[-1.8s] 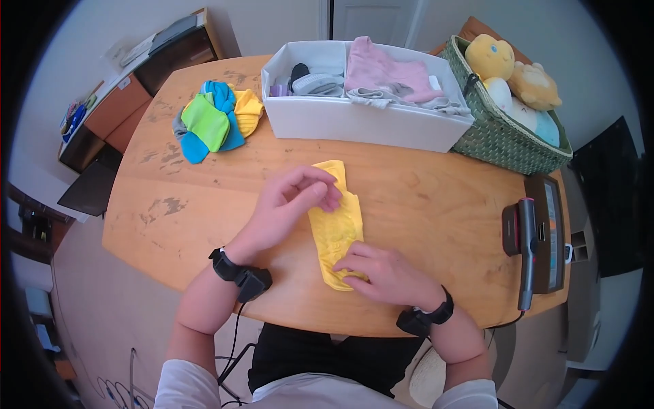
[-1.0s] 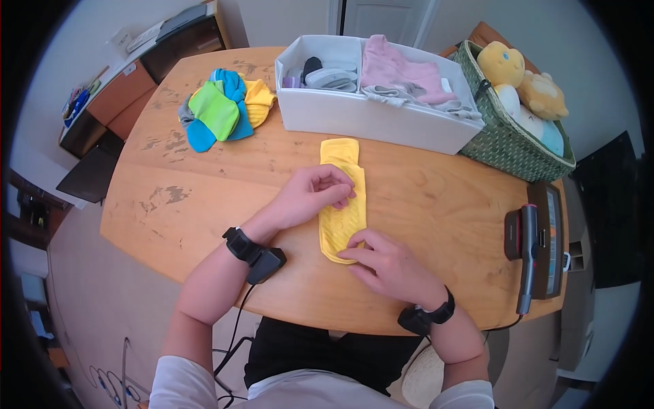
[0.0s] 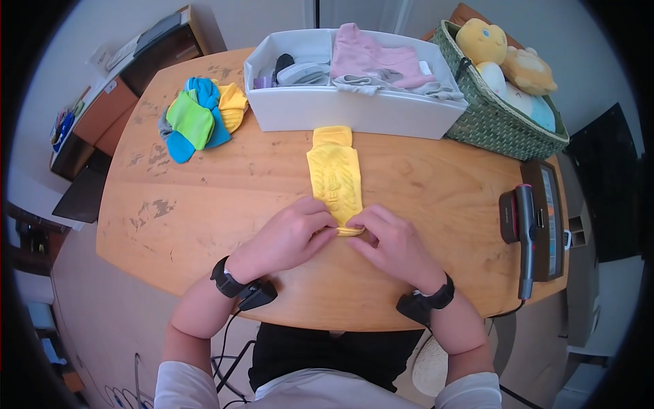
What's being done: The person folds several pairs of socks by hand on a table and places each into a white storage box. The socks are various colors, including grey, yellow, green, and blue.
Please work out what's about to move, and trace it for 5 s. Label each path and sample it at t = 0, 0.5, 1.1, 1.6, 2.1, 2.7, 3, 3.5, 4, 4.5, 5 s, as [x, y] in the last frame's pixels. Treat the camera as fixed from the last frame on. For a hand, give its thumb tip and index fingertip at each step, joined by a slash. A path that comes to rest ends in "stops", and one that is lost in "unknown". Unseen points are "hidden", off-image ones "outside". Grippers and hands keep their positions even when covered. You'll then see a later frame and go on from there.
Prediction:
pair of yellow socks: [335, 184] [337, 183] [337, 187] [337, 188] [336, 188] [337, 187] [338, 187] [342, 192] [343, 190] [349, 196] [348, 196]

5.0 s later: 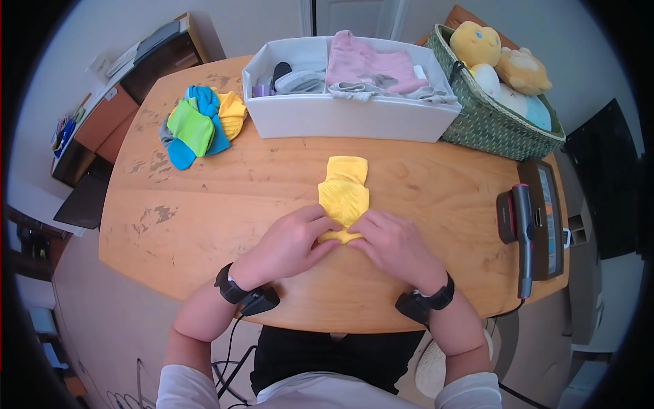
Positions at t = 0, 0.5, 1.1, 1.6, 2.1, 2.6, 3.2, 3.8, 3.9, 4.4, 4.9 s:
pair of yellow socks: [344, 200] [343, 206] [344, 214] [350, 217] [354, 223] [347, 227] [342, 234] [342, 251] [343, 250] [343, 245] [353, 221]
left hand: [333, 244]/[335, 231] [333, 250]/[335, 236] [335, 249]/[333, 235] [335, 250]/[339, 233] [344, 246]/[346, 229] [337, 251]/[341, 232] [337, 249]/[333, 230] [339, 239]/[338, 234] [340, 239]/[339, 236] [331, 221]/[326, 220] [328, 213]/[322, 214]
right hand: [355, 245]/[358, 232] [352, 249]/[357, 236] [352, 253]/[355, 238] [355, 250]/[363, 235] [357, 248]/[367, 236] [357, 252]/[359, 235] [355, 254]/[356, 234] [349, 259]/[347, 240] [352, 262]/[348, 242] [349, 262]/[351, 239] [367, 223]/[372, 208]

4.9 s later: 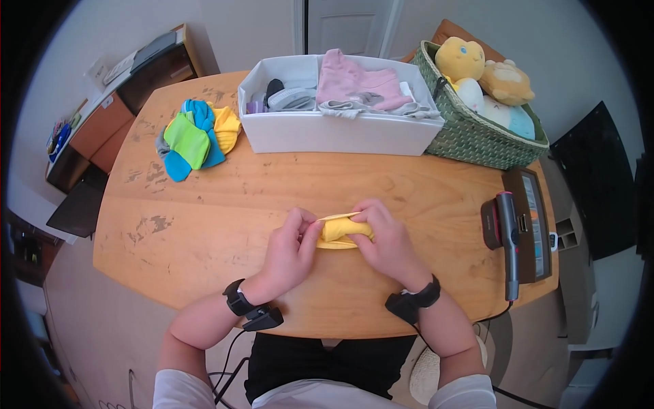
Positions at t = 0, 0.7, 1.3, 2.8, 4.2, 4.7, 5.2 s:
pair of yellow socks: [341, 231] [331, 236] [335, 239] [316, 210] [296, 77] [300, 74] [302, 75]
left hand: [318, 224]/[313, 224] [333, 246]/[332, 223] [339, 254]/[344, 223] [316, 223]/[311, 205] [288, 81]/[289, 73] [293, 102]/[289, 89] [295, 92]/[300, 73]
right hand: [355, 233]/[360, 219] [351, 245]/[348, 231] [339, 249]/[337, 222] [352, 229]/[355, 206] [352, 232]/[351, 220] [350, 236]/[350, 225] [350, 236]/[351, 228]

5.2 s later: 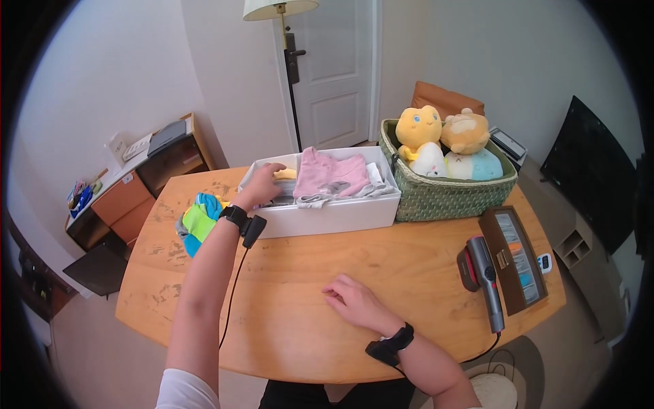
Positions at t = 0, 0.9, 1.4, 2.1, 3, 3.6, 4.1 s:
pair of lime green socks: [198, 222] [191, 223] [293, 308] [284, 292] [298, 287] stops
left hand: [281, 189]/[284, 172] [198, 239]/[192, 228] [285, 304]/[295, 294] [273, 270]/[274, 264] [274, 273]/[274, 263] stops
right hand: [329, 298]/[329, 292] [327, 300]/[326, 295] [324, 301]/[322, 274] [322, 316]/[315, 299] [342, 284]/[351, 286] [341, 282]/[346, 280] [340, 283]/[345, 280]

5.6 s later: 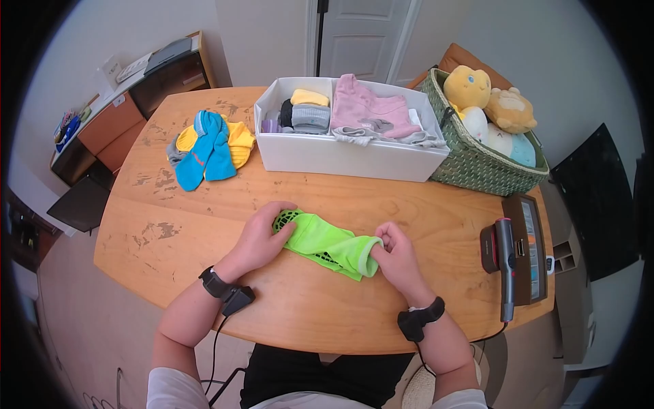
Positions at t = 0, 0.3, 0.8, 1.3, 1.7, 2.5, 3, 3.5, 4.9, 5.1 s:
left hand: [292, 225]/[292, 208] [292, 225]/[292, 208] [292, 226]/[292, 209] [293, 226]/[293, 207] [287, 220]/[285, 203] [291, 227]/[285, 222] [269, 197]/[265, 198] [316, 256]/[310, 247] [317, 256]/[314, 244] [319, 257]/[316, 243]
right hand: [368, 243]/[375, 241] [369, 243]/[374, 241] [367, 243]/[373, 241] [366, 245]/[366, 244] [361, 249]/[361, 249] [357, 260]/[362, 252] [364, 246]/[370, 241] [350, 258]/[355, 247] [358, 279]/[347, 271] [354, 280]/[350, 274]

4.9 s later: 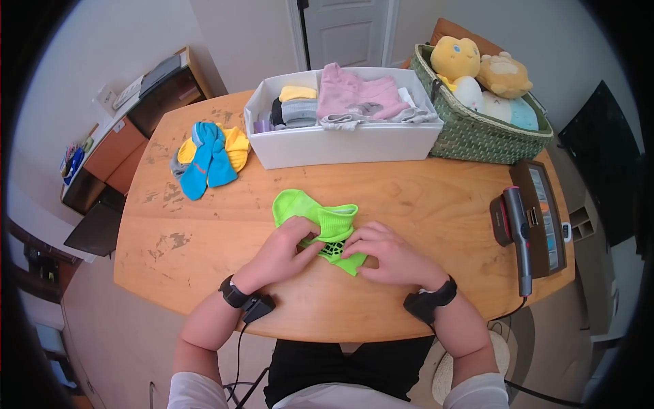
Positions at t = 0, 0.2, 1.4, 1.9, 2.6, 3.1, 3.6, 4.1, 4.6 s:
pair of lime green socks: [320, 227] [320, 227] [311, 230] [324, 238] [346, 252] [354, 254] [346, 257] stops
left hand: [320, 246]/[316, 234] [322, 246]/[318, 233] [311, 245]/[306, 233] [307, 248]/[309, 242] [324, 282]/[334, 274] [325, 258]/[329, 244] [319, 248]/[320, 232] [325, 257]/[328, 254] [330, 262]/[337, 245]
right hand: [363, 265]/[351, 257] [359, 266]/[355, 260] [362, 237]/[364, 227] [362, 245]/[355, 234] [380, 237]/[368, 204] [368, 232]/[368, 221] [352, 250]/[354, 240] [354, 250]/[361, 247] [357, 248]/[358, 230]

